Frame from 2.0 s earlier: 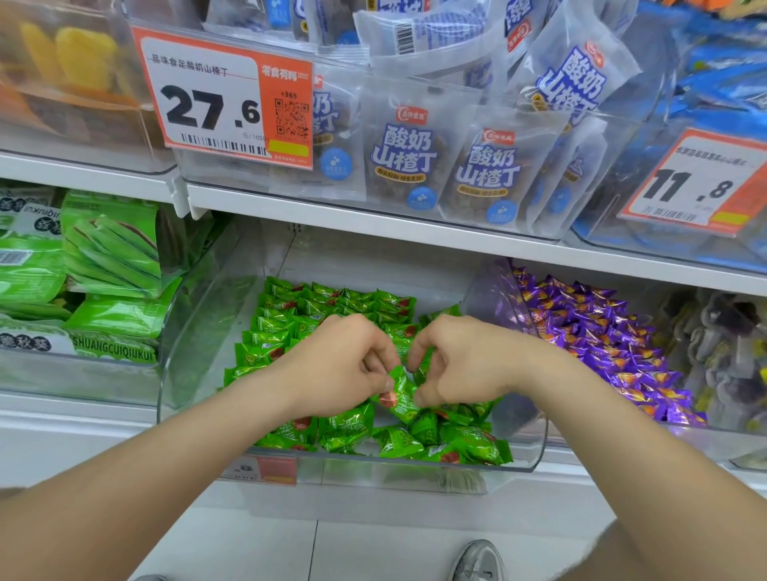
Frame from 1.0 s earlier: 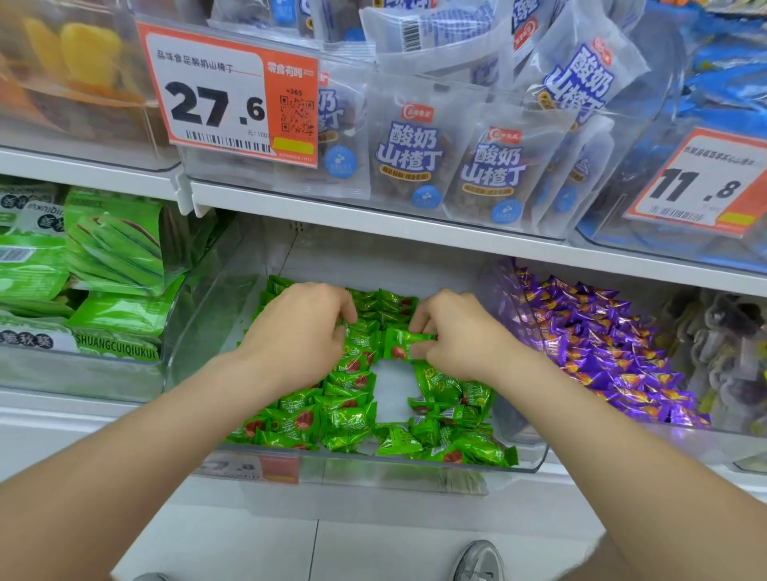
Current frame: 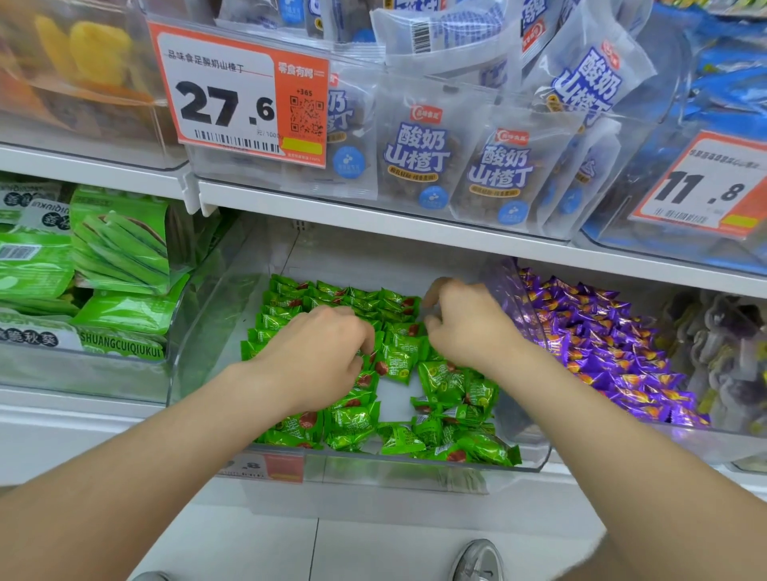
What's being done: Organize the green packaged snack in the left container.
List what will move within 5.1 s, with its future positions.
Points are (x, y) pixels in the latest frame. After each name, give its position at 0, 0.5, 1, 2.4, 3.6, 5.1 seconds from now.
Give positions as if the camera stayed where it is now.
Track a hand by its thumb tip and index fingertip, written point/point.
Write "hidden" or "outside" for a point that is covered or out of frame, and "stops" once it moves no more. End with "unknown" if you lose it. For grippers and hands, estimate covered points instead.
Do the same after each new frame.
small green snack packet: (439, 381) (427, 376) (398, 356) (397, 346) (400, 347) hidden
left hand: (361, 350)/(374, 345) (383, 363)/(396, 348) (380, 358)/(376, 332) (353, 347)/(362, 338) (369, 359)/(377, 352) (354, 367)/(363, 360)
right hand: (430, 318)/(428, 311) (427, 350)/(422, 358) (401, 362)/(412, 346) (399, 368)/(419, 317) (419, 390)/(437, 362) (404, 388)/(396, 367)

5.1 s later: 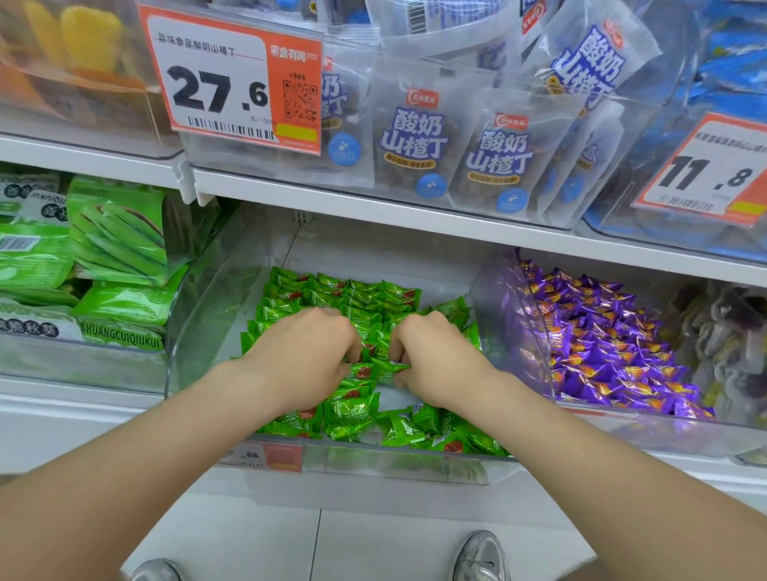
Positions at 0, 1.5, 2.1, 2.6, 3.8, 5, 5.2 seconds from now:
small green snack packet: hidden (420, 342) (426, 369) (397, 388) hidden hidden hidden
small green snack packet: hidden hidden hidden hidden (428, 361) (395, 398) (398, 406)
left hand: (353, 358)/(363, 352) (406, 346)/(403, 342) (390, 337)/(385, 338) (397, 390)/(400, 367) (433, 393)/(427, 351) (382, 397)/(381, 396) (389, 406)/(394, 393)
right hand: (403, 380)/(396, 359) (424, 326)/(414, 325) (419, 361)/(422, 351) (397, 399)/(423, 382) (413, 312)/(458, 350) (411, 436)/(413, 422) (423, 444)/(404, 432)

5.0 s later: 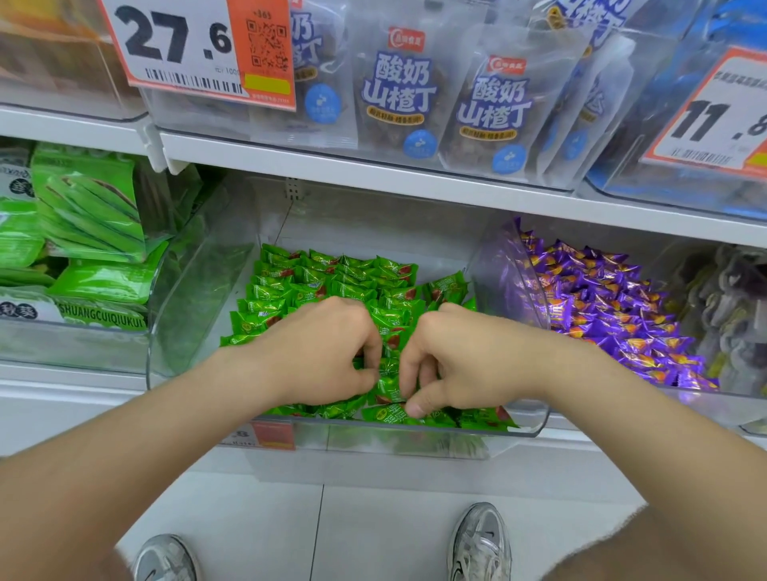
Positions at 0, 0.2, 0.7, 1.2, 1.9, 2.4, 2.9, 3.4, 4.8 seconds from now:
small green snack packet: hidden hidden (416, 361) (366, 320) (351, 320) (362, 306) (347, 327) (350, 325) (349, 333)
small green snack packet: hidden hidden hidden (412, 386) (398, 329) (404, 309) (398, 340) (378, 358) (379, 375)
left hand: (376, 374)/(375, 372) (383, 383)/(388, 369) (410, 407)/(402, 365) (371, 337)/(358, 302) (359, 339)/(345, 312) (399, 324)/(406, 297) (374, 334)/(376, 339) (360, 325)/(376, 296) (365, 340)/(375, 317)
right hand: (406, 412)/(407, 398) (418, 420)/(398, 408) (432, 338)/(427, 340) (392, 425)/(377, 401) (409, 329)/(435, 342) (409, 286)/(402, 298) (403, 347)/(411, 334) (385, 391)/(389, 374) (399, 424)/(402, 396)

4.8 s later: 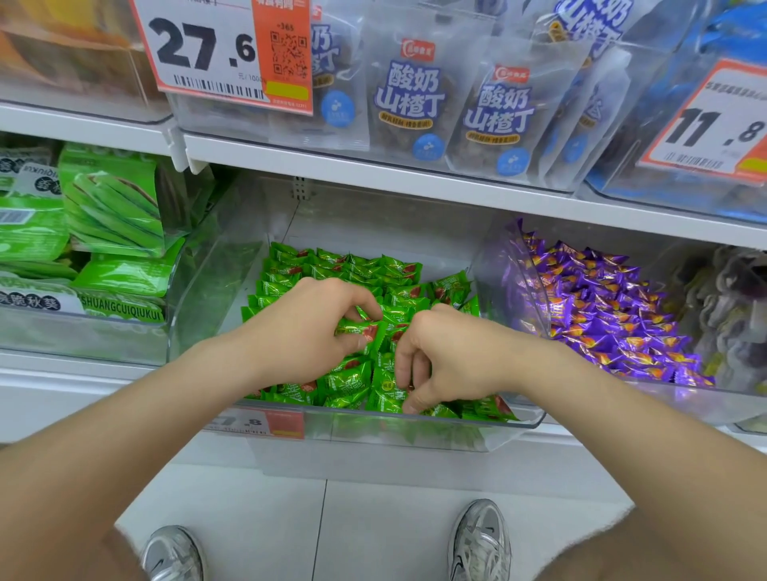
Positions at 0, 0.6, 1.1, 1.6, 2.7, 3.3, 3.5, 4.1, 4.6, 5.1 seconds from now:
small green snack packet: (391, 403) (406, 395) (397, 403) stops
left hand: (372, 334)/(382, 313) (385, 395)/(386, 369) (387, 398)/(392, 379) (391, 396)/(379, 377) (370, 345)/(387, 314) (381, 349)/(380, 333) (384, 343)/(382, 325) (380, 327)/(403, 324) (371, 336)/(392, 327) (402, 327)/(408, 286)
right hand: (405, 416)/(407, 389) (413, 396)/(417, 388) (418, 416)/(409, 398) (415, 412)/(408, 407) (427, 352)/(425, 334) (402, 367)/(401, 349) (403, 362)/(405, 353) (407, 367)/(409, 345) (420, 354)/(410, 335) (440, 323)/(449, 291)

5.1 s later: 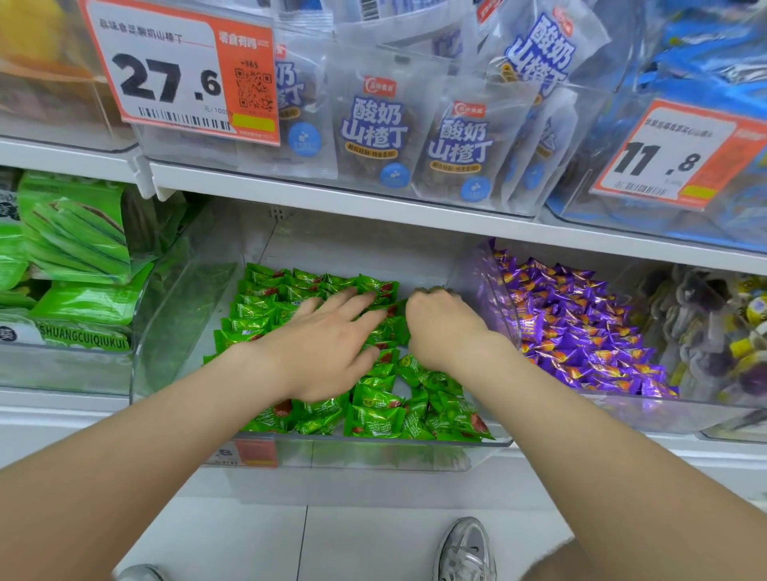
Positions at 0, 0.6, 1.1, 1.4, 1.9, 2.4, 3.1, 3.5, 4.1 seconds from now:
small green snack packet: hidden hidden (366, 292) (325, 305) (403, 291) (427, 281) (422, 294) hidden hidden
small green snack packet: hidden hidden (390, 304) (370, 338) (417, 355) stops
small green snack packet: hidden hidden hidden hidden hidden (455, 334) (455, 334) (455, 334) (450, 312)
left hand: (378, 346)/(384, 306) (378, 340)/(378, 298) (359, 282)/(359, 283) (307, 298)/(329, 283) (398, 308)/(407, 284) (426, 288)/(425, 271) (395, 286)/(406, 278) (440, 320)/(444, 295) (455, 291)/(440, 286)
right hand: (417, 342)/(425, 309) (419, 314)/(411, 290) (349, 310)/(367, 290) (328, 357)/(355, 315) (402, 305)/(409, 289) (494, 295)/(508, 284) (490, 286)/(493, 268) (490, 286)/(493, 269) (473, 299)/(475, 273)

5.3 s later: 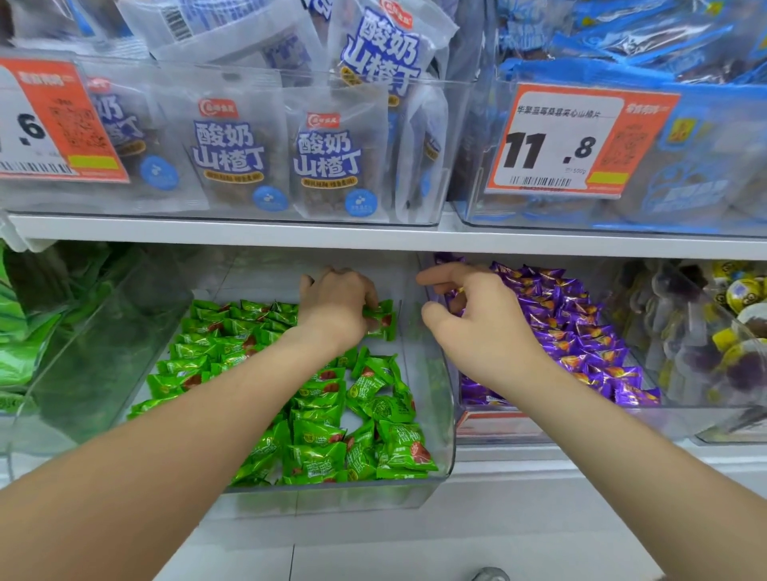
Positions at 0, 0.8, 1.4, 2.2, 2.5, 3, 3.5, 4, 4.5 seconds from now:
small green snack packet: (369, 380) (373, 348) (377, 320) (368, 321) (375, 313) (388, 336) (381, 340) (391, 340) hidden
left hand: (381, 321)/(375, 304) (384, 386)/(392, 353) (400, 325)/(393, 312) (354, 331)/(359, 316) (380, 321)/(374, 310) (386, 329)/(388, 313) (382, 330)/(378, 318) (375, 381)/(382, 351) (378, 369)/(386, 351)
right hand: (432, 305)/(420, 277) (427, 311)/(410, 288) (433, 308)/(414, 289) (371, 334)/(381, 325) (404, 305)/(402, 278) (419, 302)/(411, 282) stops

